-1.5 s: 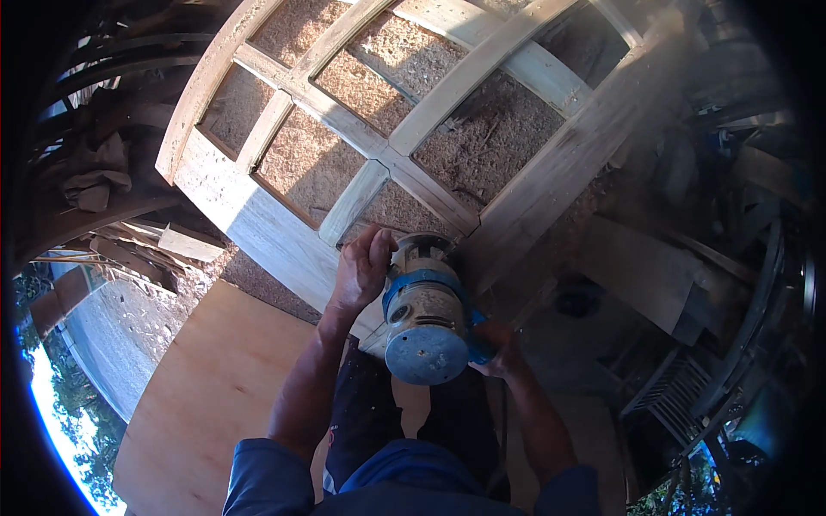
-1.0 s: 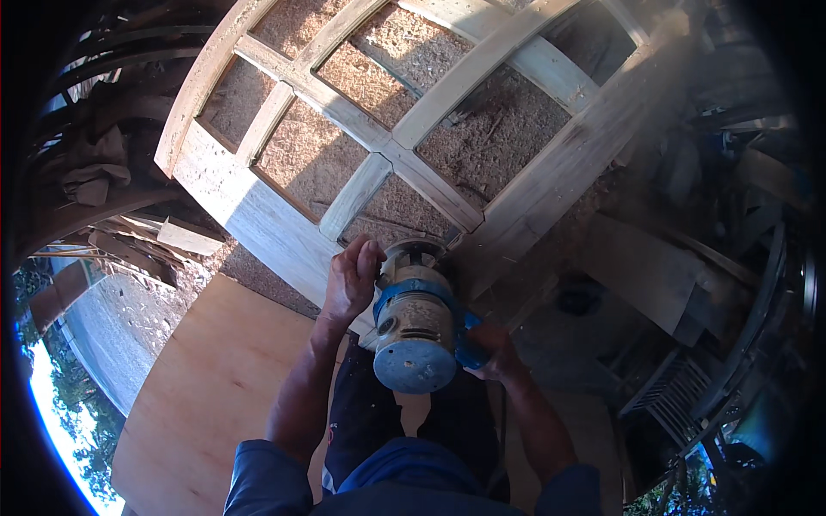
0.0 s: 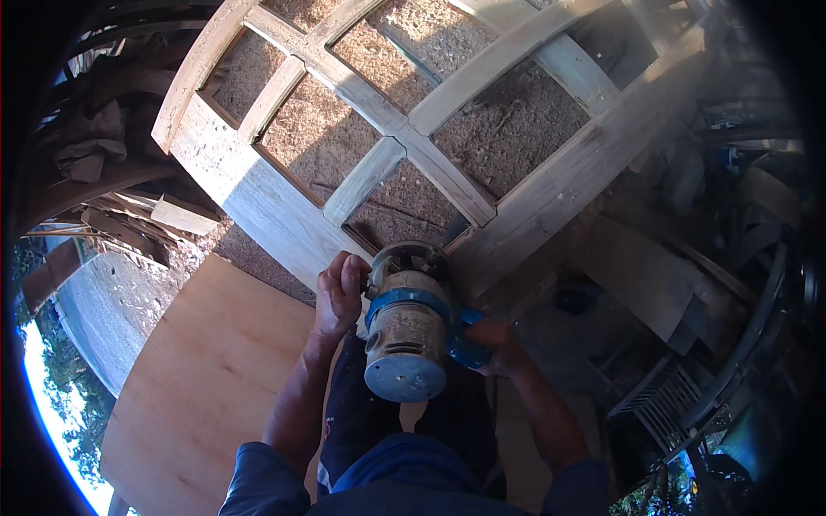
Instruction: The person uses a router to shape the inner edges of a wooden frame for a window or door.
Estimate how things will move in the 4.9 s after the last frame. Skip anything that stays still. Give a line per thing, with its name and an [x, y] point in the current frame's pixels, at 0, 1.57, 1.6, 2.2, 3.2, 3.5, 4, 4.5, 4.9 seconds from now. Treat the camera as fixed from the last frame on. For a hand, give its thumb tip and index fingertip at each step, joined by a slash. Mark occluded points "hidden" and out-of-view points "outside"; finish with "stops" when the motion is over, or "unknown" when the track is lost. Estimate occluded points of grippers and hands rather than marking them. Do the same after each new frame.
blue and silver electric router: [408, 325] [382, 310] [381, 310] [362, 290] [333, 268] [330, 264] [331, 257] [340, 243] [350, 232]
left hand: [351, 254]/[363, 273] [308, 251]/[330, 265] [306, 250]/[329, 264] [288, 229]/[311, 246] [279, 185]/[294, 209] [284, 179]/[297, 204] [295, 165]/[305, 191] [309, 146]/[316, 173] [322, 131]/[327, 159]
right hand: [464, 355]/[460, 338] [470, 332]/[455, 309] [469, 330]/[453, 307] [442, 318]/[434, 296] [400, 317]/[398, 293] [388, 317]/[390, 297] [382, 316]/[387, 298] [400, 307]/[401, 288] [407, 297]/[410, 280]

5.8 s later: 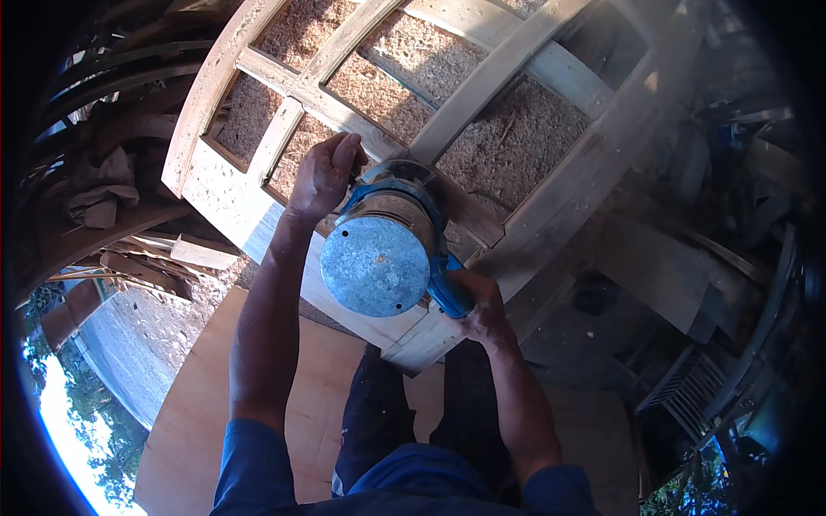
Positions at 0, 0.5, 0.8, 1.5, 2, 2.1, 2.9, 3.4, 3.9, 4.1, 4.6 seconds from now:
blue and silver electric router: [386, 241] [395, 231] [398, 228] [406, 225] [402, 225] [404, 223] [422, 219] [423, 221] [428, 233] [432, 237] [455, 251]
left hand: [355, 136]/[358, 164] [367, 120]/[370, 150] [370, 117]/[372, 147] [374, 115]/[376, 143] [378, 112]/[377, 142] [382, 109]/[380, 140] [389, 105]/[389, 133] [395, 107]/[396, 135] [415, 116]/[410, 144] [419, 125]/[412, 142] [446, 137]/[437, 161]
right hand: [442, 304]/[442, 279] [448, 299]/[449, 273] [450, 300]/[450, 271] [453, 296]/[453, 270] [445, 297]/[446, 272] [446, 296]/[446, 273] [454, 297]/[457, 267] [451, 301]/[457, 270] [450, 314]/[457, 283] [452, 318]/[460, 286] [466, 325]/[477, 301]

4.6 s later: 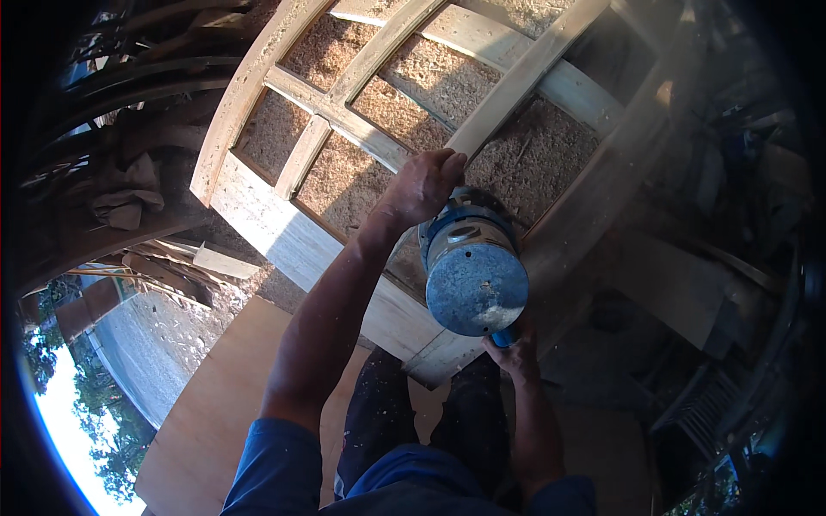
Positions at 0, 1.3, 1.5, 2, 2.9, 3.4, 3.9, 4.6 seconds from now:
blue and silver electric router: [472, 266] [515, 302] [519, 303] [521, 305] [487, 308] [456, 312] [331, 199] [309, 162]
left hand: [463, 156]/[456, 178] [520, 199]/[507, 216] [524, 202]/[510, 217] [535, 205]/[521, 215] [487, 210]/[478, 228] [420, 200]/[424, 225] [289, 116]/[302, 141] [288, 79]/[297, 104]
right hand: [483, 338]/[494, 315] [513, 358]/[526, 338] [511, 357]/[525, 338] [503, 362]/[519, 338] [491, 365]/[501, 349] [484, 372]/[489, 354] [392, 272]/[392, 239] [364, 230]/[365, 200]

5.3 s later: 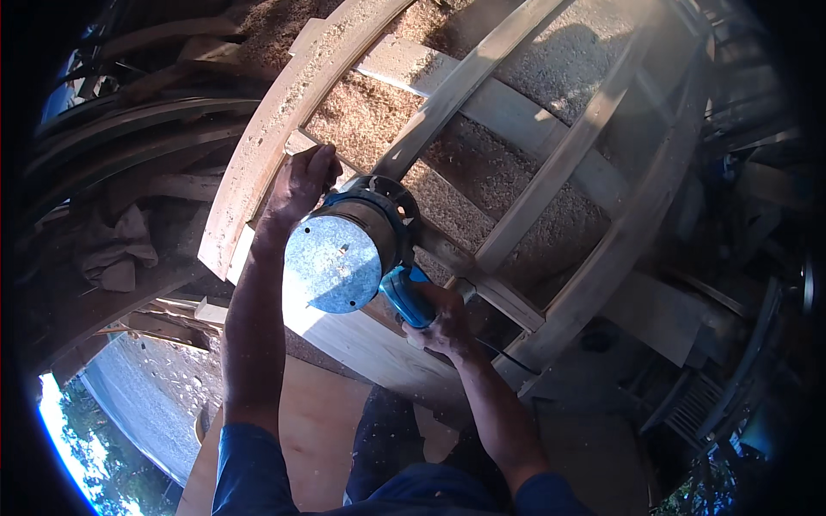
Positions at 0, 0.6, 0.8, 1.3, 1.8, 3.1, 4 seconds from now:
blue and silver electric router: [351, 248] [361, 237] [359, 245] [357, 234] [346, 238] [337, 228] [325, 261]
left hand: [330, 149]/[335, 173] [333, 144]/[338, 163] [330, 147]/[335, 168] [337, 139]/[339, 159] [334, 149]/[332, 172] [339, 135]/[336, 163] [321, 172]/[319, 194]
right hand: [405, 319]/[406, 288] [408, 313]/[409, 285] [405, 314]/[408, 289] [402, 310]/[404, 282] [393, 316]/[398, 287] [373, 310]/[383, 286] [361, 334]/[367, 310]

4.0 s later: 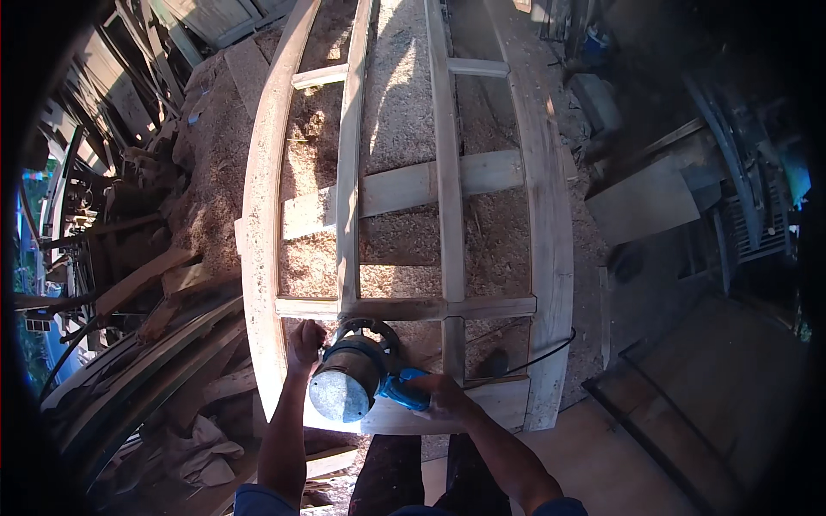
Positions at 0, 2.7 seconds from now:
blue and silver electric router: [352, 374] [346, 404]
left hand: [310, 321]/[321, 335] [296, 361]/[310, 373]
right hand: [411, 406]/[402, 388] [406, 429]/[397, 412]

